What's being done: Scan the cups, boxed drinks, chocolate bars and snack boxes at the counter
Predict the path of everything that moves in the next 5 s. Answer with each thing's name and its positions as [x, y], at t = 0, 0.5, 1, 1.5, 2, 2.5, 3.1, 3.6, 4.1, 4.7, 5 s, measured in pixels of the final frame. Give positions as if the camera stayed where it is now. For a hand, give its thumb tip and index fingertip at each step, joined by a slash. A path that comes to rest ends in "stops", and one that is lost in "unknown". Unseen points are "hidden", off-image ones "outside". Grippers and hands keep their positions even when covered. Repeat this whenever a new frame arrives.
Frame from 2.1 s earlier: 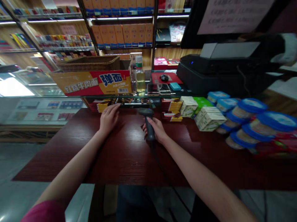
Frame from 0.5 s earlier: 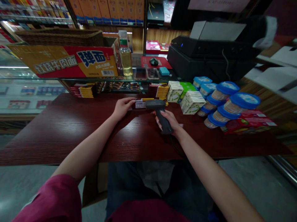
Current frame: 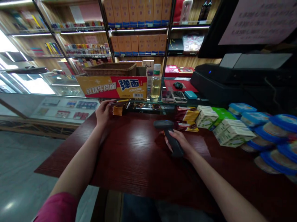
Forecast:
dark grey barcode scanner: [169, 134] [145, 127] [149, 127] [180, 133] [209, 135] [195, 144] [197, 143] [152, 126] [144, 126] [147, 125] [162, 128]
maroon and yellow chocolate bar: [187, 126] [187, 126] [187, 126] [187, 126] [187, 126] [172, 126] [162, 137] [116, 106] [113, 103] stops
left hand: [111, 103]/[113, 101] [109, 109]/[112, 104] [117, 114]/[118, 105] [148, 125]/[152, 115] [182, 130]/[185, 126] [169, 124]/[166, 125] [157, 132]/[157, 129] [110, 109]/[114, 107] [109, 109]/[111, 101] [113, 112]/[116, 102] [132, 117]/[138, 109]
right hand: [168, 131]/[163, 133] [143, 124]/[141, 127] [148, 123]/[144, 126] [180, 130]/[174, 130] [211, 132]/[203, 134] [194, 140]/[189, 144] [197, 139]/[189, 142] [151, 121]/[147, 126] [143, 121]/[140, 125] [146, 120]/[141, 124] [160, 124]/[157, 126]

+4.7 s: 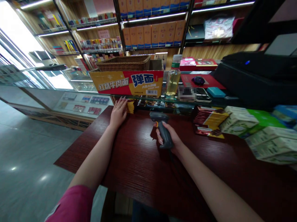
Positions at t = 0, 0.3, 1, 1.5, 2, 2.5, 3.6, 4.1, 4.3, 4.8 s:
dark grey barcode scanner: [162, 127] [180, 132] [244, 153] [231, 159] [234, 161] [168, 134] [171, 130] [237, 143] [240, 141] [228, 149]
maroon and yellow chocolate bar: [209, 133] [209, 133] [211, 133] [193, 131] [181, 131] [127, 118] [123, 117] stops
maroon and yellow chocolate bar: hidden hidden hidden hidden [213, 110] [213, 110] [213, 110] [213, 110] [213, 110] [188, 117]
left hand: [125, 110]/[128, 99] [145, 117]/[152, 108] [199, 134]/[202, 130] [184, 126]/[182, 130] [172, 130]/[172, 126] [119, 123]/[125, 117] [143, 126]/[144, 118] [198, 118]/[202, 106] [199, 116]/[203, 109] [178, 119]/[175, 117]
right hand: [161, 121]/[155, 125] [179, 128]/[174, 129] [241, 156]/[234, 149] [225, 159]/[220, 156] [229, 160]/[220, 155] [162, 134]/[163, 132] [167, 129]/[167, 128] [232, 140]/[226, 138] [237, 139]/[230, 136] [224, 148]/[215, 144]

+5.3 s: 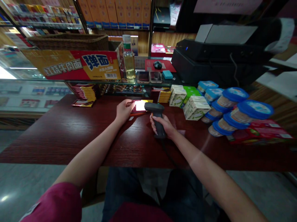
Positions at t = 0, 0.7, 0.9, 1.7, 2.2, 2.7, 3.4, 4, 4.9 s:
dark grey barcode scanner: [157, 117] [154, 118] [138, 116] [101, 105] [110, 105] [164, 108] [165, 112] [157, 118] [106, 110]
maroon and yellow chocolate bar: [142, 105] [102, 107] [86, 104] [82, 104] [82, 102] [82, 102] [82, 102] [82, 102] hidden
maroon and yellow chocolate bar: [161, 89] [161, 89] [161, 89] [161, 89] [161, 89] [161, 89] [147, 98] [146, 107] [83, 103]
left hand: [135, 103]/[134, 102] [92, 109]/[95, 106] [76, 108]/[79, 104] [79, 113]/[84, 104] [80, 110]/[84, 100] [143, 103]/[147, 92] [140, 100]/[139, 97] [139, 104]/[139, 104] [71, 105]/[76, 100]
right hand: [152, 117]/[152, 117] [148, 117]/[148, 117] [133, 115]/[133, 116] [95, 102]/[100, 104] [104, 103]/[109, 105] [159, 106]/[160, 107] [162, 111]/[160, 112] [151, 117]/[152, 119] [99, 108]/[105, 111]

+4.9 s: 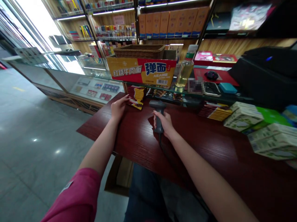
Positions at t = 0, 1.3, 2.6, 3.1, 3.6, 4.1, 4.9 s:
dark grey barcode scanner: [158, 114] [167, 115] [219, 139] [220, 140] [201, 132] [161, 112] [164, 112]
maroon and yellow chocolate bar: [217, 104] [217, 104] [191, 116] [190, 118] [159, 101] [131, 99] [133, 99]
left hand: [126, 102]/[131, 99] [135, 107]/[141, 97] [190, 117]/[186, 115] [190, 116]/[185, 114] [151, 105]/[153, 102] [125, 101]/[127, 98] [124, 103]/[126, 97]
right hand: [154, 111]/[156, 115] [164, 111]/[164, 115] [215, 135]/[209, 137] [215, 134]/[208, 137] [198, 128]/[191, 130] [156, 109]/[156, 112] [161, 109]/[159, 112]

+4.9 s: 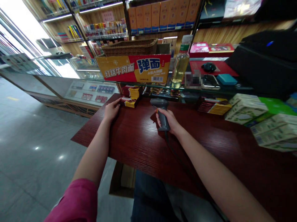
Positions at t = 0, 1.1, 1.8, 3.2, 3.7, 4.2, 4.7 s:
dark grey barcode scanner: [161, 112] [239, 130] [216, 137] [157, 112] [169, 112] [224, 125] [241, 128]
maroon and yellow chocolate bar: [215, 101] [216, 101] [184, 115] [129, 98] stops
maroon and yellow chocolate bar: hidden hidden [215, 101] [215, 101] [215, 101] [215, 101] [209, 99]
left hand: [119, 105]/[121, 98] [202, 105]/[207, 102] [181, 111]/[180, 110] [120, 102]/[123, 98] [122, 102]/[124, 95] [194, 109]/[198, 98] [200, 104]/[202, 100]
right hand: [158, 108]/[156, 111] [238, 124]/[226, 125] [210, 133]/[205, 135] [153, 108]/[152, 111] [166, 106]/[164, 110] [220, 121]/[213, 121] [239, 125]/[228, 126]

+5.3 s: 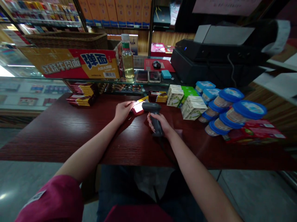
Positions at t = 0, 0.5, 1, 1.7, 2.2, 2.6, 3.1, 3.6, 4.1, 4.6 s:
dark grey barcode scanner: [154, 116] [153, 117] [115, 108] [102, 103] [146, 107] [167, 111] [162, 114] [159, 116] [151, 115] [102, 107]
maroon and yellow chocolate bar: [140, 105] [108, 96] [77, 97] [79, 96] [78, 95] [78, 95] [78, 95] [78, 95] [78, 95] hidden
maroon and yellow chocolate bar: [158, 93] [158, 93] [158, 93] [158, 93] [158, 93] [158, 93] [146, 100] [143, 104] [117, 93] [76, 94]
left hand: [134, 103]/[135, 102] [100, 100]/[103, 97] [68, 99]/[72, 96] [68, 105]/[75, 96] [118, 110]/[125, 102] [151, 101]/[156, 94] [140, 101]/[142, 99] [137, 104]/[139, 102] [108, 101]/[109, 92] [63, 101]/[67, 97]
right hand: [150, 114]/[149, 117] [150, 114]/[148, 117] [110, 105]/[112, 109] [97, 98]/[100, 102] [139, 107]/[141, 105] [163, 109]/[163, 109] [157, 115]/[156, 114] [153, 114]/[153, 116] [145, 115]/[146, 114] [95, 105]/[100, 108]

